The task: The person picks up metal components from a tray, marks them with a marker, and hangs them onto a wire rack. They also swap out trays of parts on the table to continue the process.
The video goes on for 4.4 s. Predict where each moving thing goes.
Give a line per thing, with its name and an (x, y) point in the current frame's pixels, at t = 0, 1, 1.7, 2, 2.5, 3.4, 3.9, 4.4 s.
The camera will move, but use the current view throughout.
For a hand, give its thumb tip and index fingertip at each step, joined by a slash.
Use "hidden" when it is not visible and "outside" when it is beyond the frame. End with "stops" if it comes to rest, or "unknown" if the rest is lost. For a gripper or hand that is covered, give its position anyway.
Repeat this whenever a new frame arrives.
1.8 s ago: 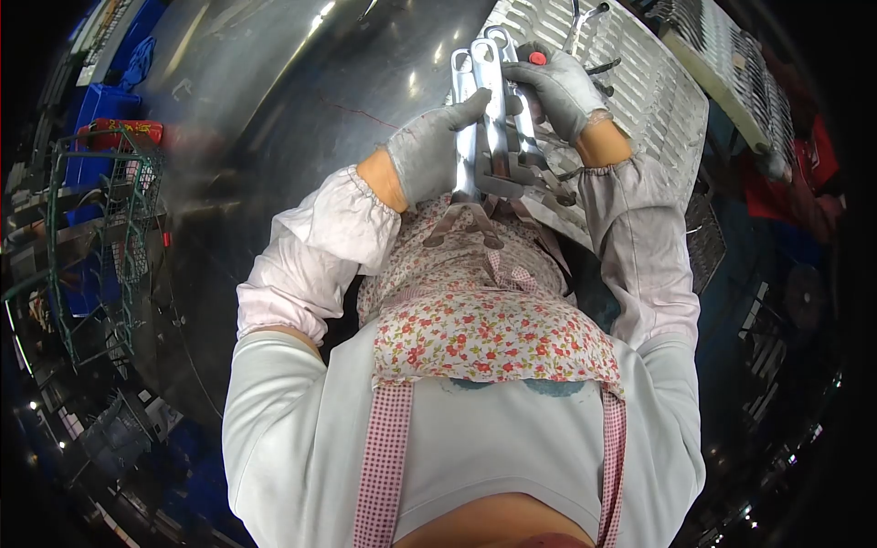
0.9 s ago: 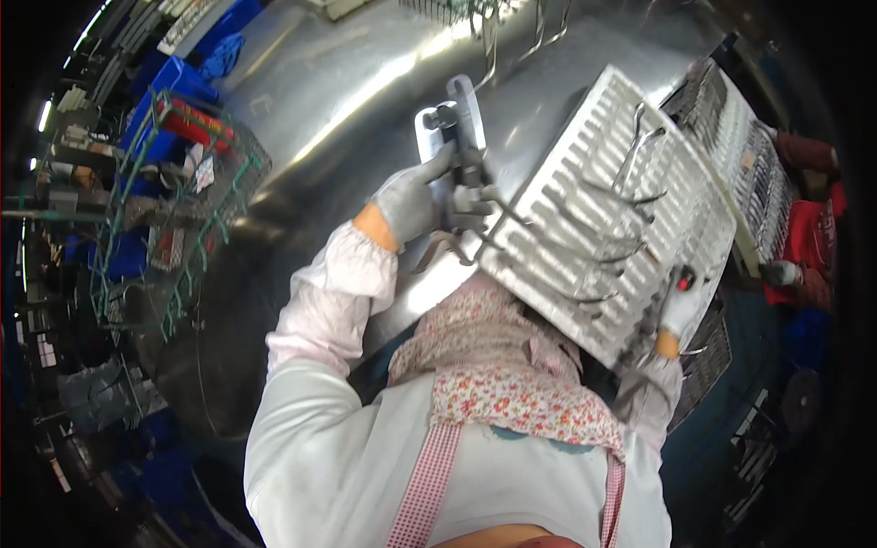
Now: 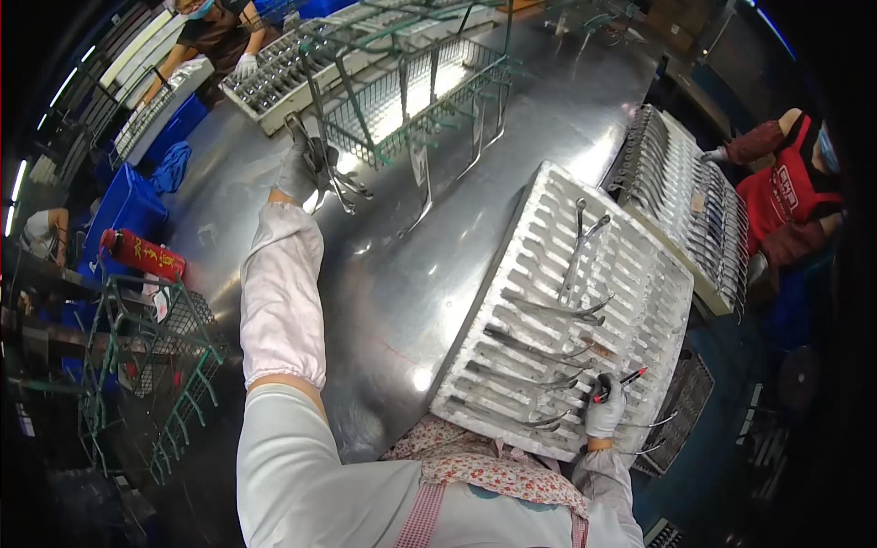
red and black marker: (621, 384) (620, 384) (571, 233) (602, 221) (681, 390) (637, 374) (597, 359) (573, 358)
mostly empty white foam tray: (569, 312) (578, 319) (570, 345) (570, 345) (570, 345) (570, 345) (570, 345) (560, 345)
bunch of Y-shaped metal handles: (318, 158) (365, 159) (339, 409) (345, 432) (407, 402) (304, 453) (286, 507) (299, 528)
Y-shaped metal handle: (575, 252) (575, 252) (577, 254) (592, 251) (669, 405) hidden hidden hidden
left hand: (294, 128)/(324, 151) (355, 118)/(371, 148) (311, 377)/(335, 380) (318, 403)/(339, 404) (404, 383)/(420, 376) (282, 445)/(303, 433) (267, 504)/(285, 489) (288, 527)/(300, 519)
right hand: (598, 386)/(606, 376) (600, 385)/(608, 377) (575, 253)/(568, 246) (611, 245)/(604, 237) (686, 401)/(676, 393) (654, 375)/(652, 362) (578, 363)/(575, 343) (579, 351)/(556, 340)

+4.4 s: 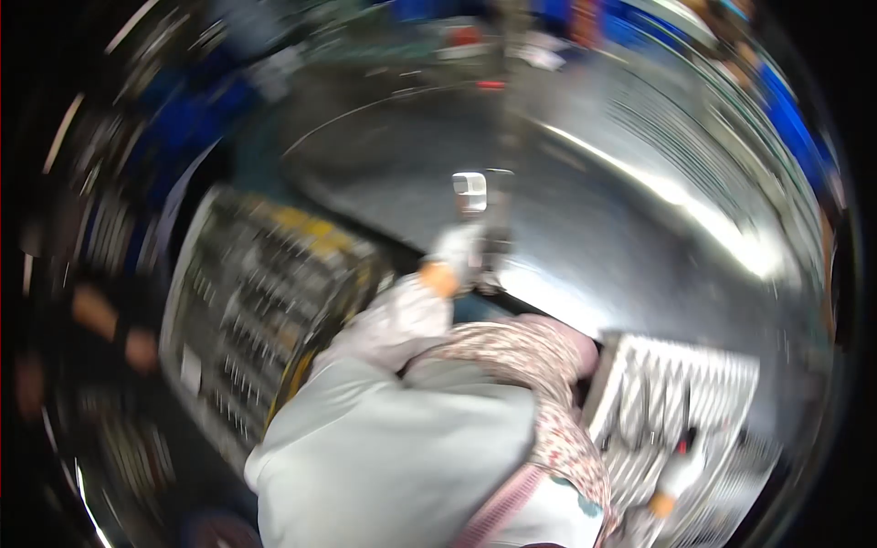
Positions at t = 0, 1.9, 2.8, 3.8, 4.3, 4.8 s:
red and black marker: (684, 443) outside outside outside outside outside
mostly empty white foam tray: (667, 432) (647, 408) (640, 390) stops
bunch of Y-shaped metal handles: (482, 230) (548, 408) outside outside outside outside
left hand: (483, 217)/(493, 229) (552, 427)/(527, 401) outside outside outside outside
right hand: (688, 445)/(699, 425) (577, 541)/(584, 541) outside outside outside outside

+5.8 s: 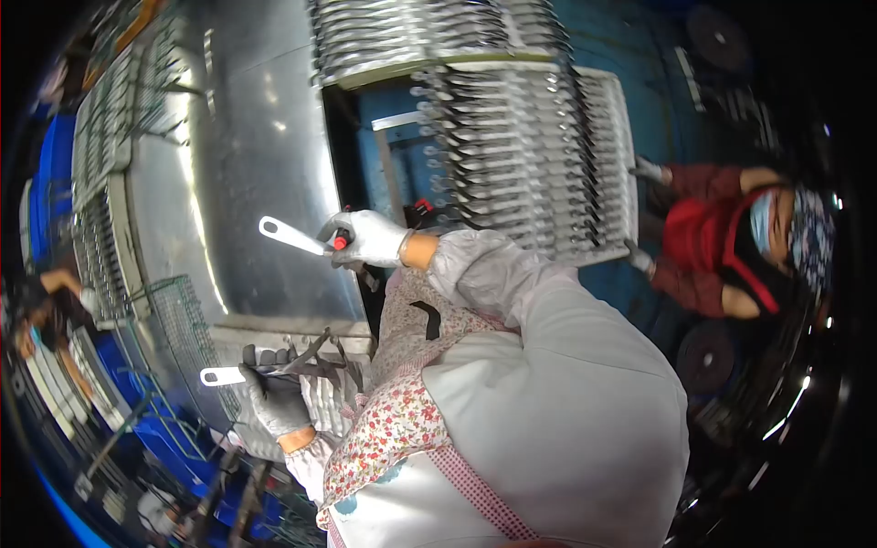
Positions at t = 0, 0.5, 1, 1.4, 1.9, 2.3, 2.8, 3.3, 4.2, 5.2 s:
red and black marker: (340, 240) (534, 261) (625, 275) (642, 255) (638, 270) (634, 283) (649, 320) (664, 285) (642, 234) (595, 232)
foam tray full of metal handles: (528, 164) (528, 164) (532, 169) (513, 175) (511, 175) (518, 178) (521, 167) (532, 159) (530, 125) (530, 125)
bunch of Y-shaped metal handles: (260, 374) (401, 325) (419, 314) (429, 309) (428, 303) (437, 304) (432, 290) (427, 283) (576, 237) (498, 310)
Y-shaped metal handle: (312, 245) (510, 267) (610, 262) (640, 261) (634, 253) (628, 296) (646, 319) (660, 281) (627, 265) (576, 234)
left hand: (239, 371)/(249, 345) (420, 316)/(419, 302) (476, 310)/(472, 302) (474, 310)/(476, 301) (467, 306)/(472, 286) (475, 301)/(477, 287) (469, 285)/(463, 285) (461, 289)/(453, 281) (583, 252)/(573, 230) (453, 320)/(506, 281)
right hand: (337, 262)/(324, 243) (518, 298)/(520, 260) (626, 274)/(631, 266) (629, 251)/(636, 252) (622, 251)/(631, 258) (619, 279)/(625, 281) (637, 319)/(640, 321) (655, 288)/(653, 284) (636, 269)/(636, 246) (576, 253)/(574, 233)

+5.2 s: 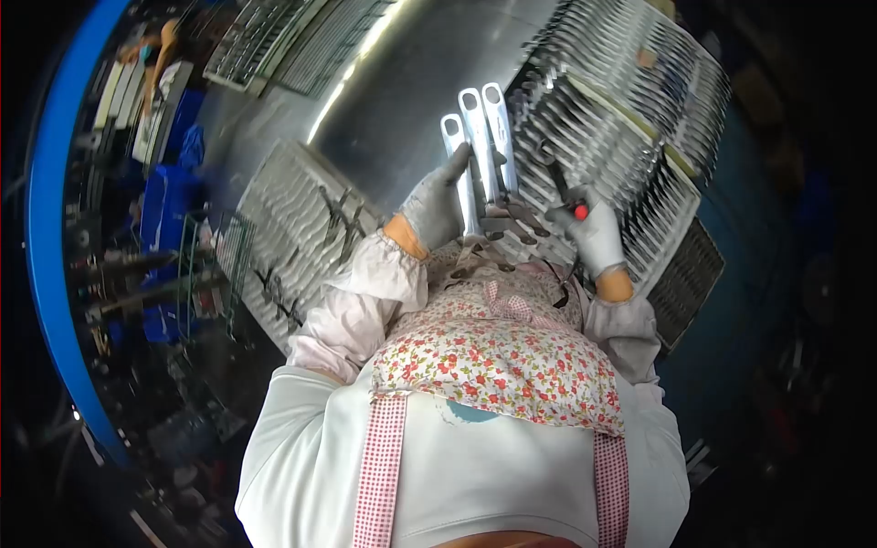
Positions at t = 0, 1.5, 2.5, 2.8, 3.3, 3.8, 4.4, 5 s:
red and black marker: (578, 208) (440, 149) (413, 161) (447, 152) (634, 212) (641, 230) (531, 177) (389, 156)
bunch of Y-shaped metal handles: (482, 171) (398, 187) (377, 201) (379, 200) (466, 185) (471, 191) (391, 166) (279, 262)
Y-shaped metal handle: (565, 199) (442, 157) (412, 164) (455, 152) (637, 212) (624, 235) (515, 184) (378, 156)
Y-shaped metal handle: (504, 158) (403, 178) (374, 193) (378, 190) (474, 177) (469, 181) (374, 158) (366, 168)
left hand: (455, 148)/(500, 163) (365, 168)/(419, 173) (342, 184)/(393, 181) (348, 182)/(396, 182) (465, 183)/(476, 188) (477, 201)/(482, 204) (388, 157)/(394, 154) (253, 257)/(285, 249)
right hand: (555, 208)/(564, 199) (441, 129)/(437, 156) (410, 144)/(415, 166) (452, 134)/(445, 153) (643, 205)/(627, 205) (628, 211)/(609, 220) (507, 176)/(511, 176) (380, 169)/(372, 150)

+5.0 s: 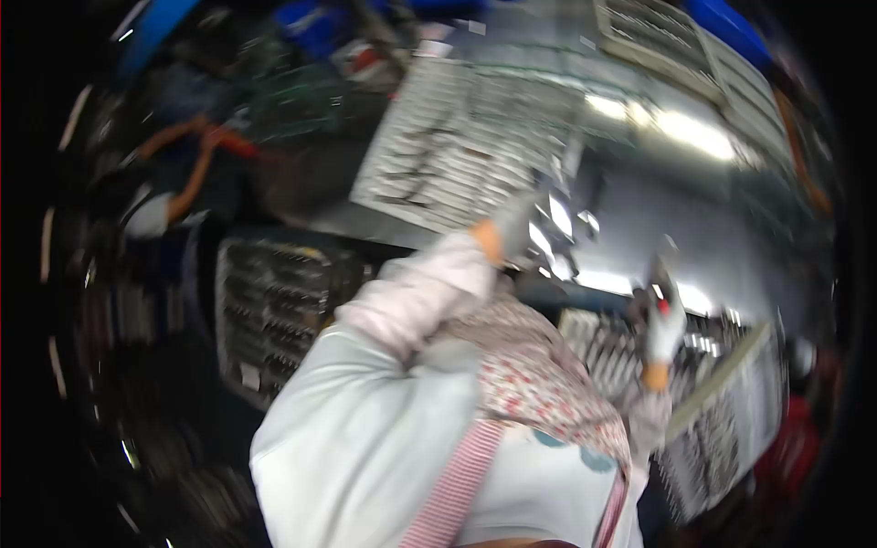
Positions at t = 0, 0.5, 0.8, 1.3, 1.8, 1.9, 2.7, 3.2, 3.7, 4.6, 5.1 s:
red and black marker: (660, 300) (668, 338) (675, 345) (673, 347) (671, 341) (667, 312) (679, 217) (695, 217) (649, 423) (546, 463) (585, 399)
bunch of Y-shaped metal handles: (552, 219) (588, 239) (592, 247) (579, 287) (580, 295) (580, 260) (587, 205) (538, 148) hidden hidden hidden
Y-shaped metal handle: (658, 288) (654, 285) (655, 289) (639, 322) (638, 331) (649, 314) (663, 210) (682, 204) (687, 205) (696, 208) (696, 208)
Y-shaped metal handle: hidden hidden hidden hidden hidden hidden hidden hidden hidden (555, 444) (594, 415)
left hand: (550, 186)/(565, 219) (581, 277)/(607, 273) (578, 284)/(608, 291) (573, 313)/(601, 312) (569, 321)/(602, 315) (594, 278)/(602, 271) (602, 202)/(597, 200) (557, 153)/(544, 154) (598, 276)/(611, 259) (606, 337)/(610, 338) (615, 345)/(618, 343)
right hand: (649, 295)/(659, 278) (630, 337)/(634, 311) (631, 336)/(636, 326) (633, 339)/(644, 342) (633, 338)/(646, 334) (640, 309)/(652, 299) (663, 213)/(667, 203) (685, 211)/(690, 204) (649, 416)/(659, 417) (543, 449)/(552, 454) (572, 407)/(575, 400)

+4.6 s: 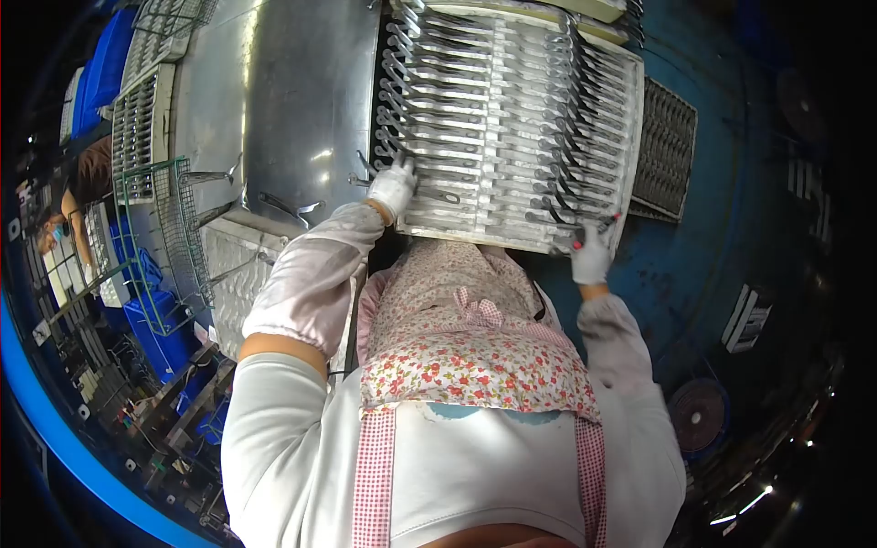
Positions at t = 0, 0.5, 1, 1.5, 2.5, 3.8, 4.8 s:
red and black marker: (595, 232) (500, 185) (525, 162) (445, 160) (320, 194) (313, 194) (385, 255)
bunch of Y-shaped metal handles: (418, 185) (422, 167) (416, 162) (301, 195) (256, 288) (253, 295) (286, 315)
Y-shaped metal handle: (569, 219) (525, 164) (514, 146) (423, 151) (318, 201) (305, 201) (335, 248)
left hand: (409, 180)/(412, 168) (416, 167)/(413, 160) (406, 171)/(404, 167) (311, 212)/(331, 194) (206, 301)/(236, 255) (216, 317)/(252, 272) (305, 314)/(284, 317)
right hand: (574, 237)/(582, 224) (511, 204)/(502, 201) (495, 166)/(512, 158) (409, 198)/(422, 163) (313, 218)/(313, 201) (302, 223)/(299, 202) (374, 274)/(351, 299)

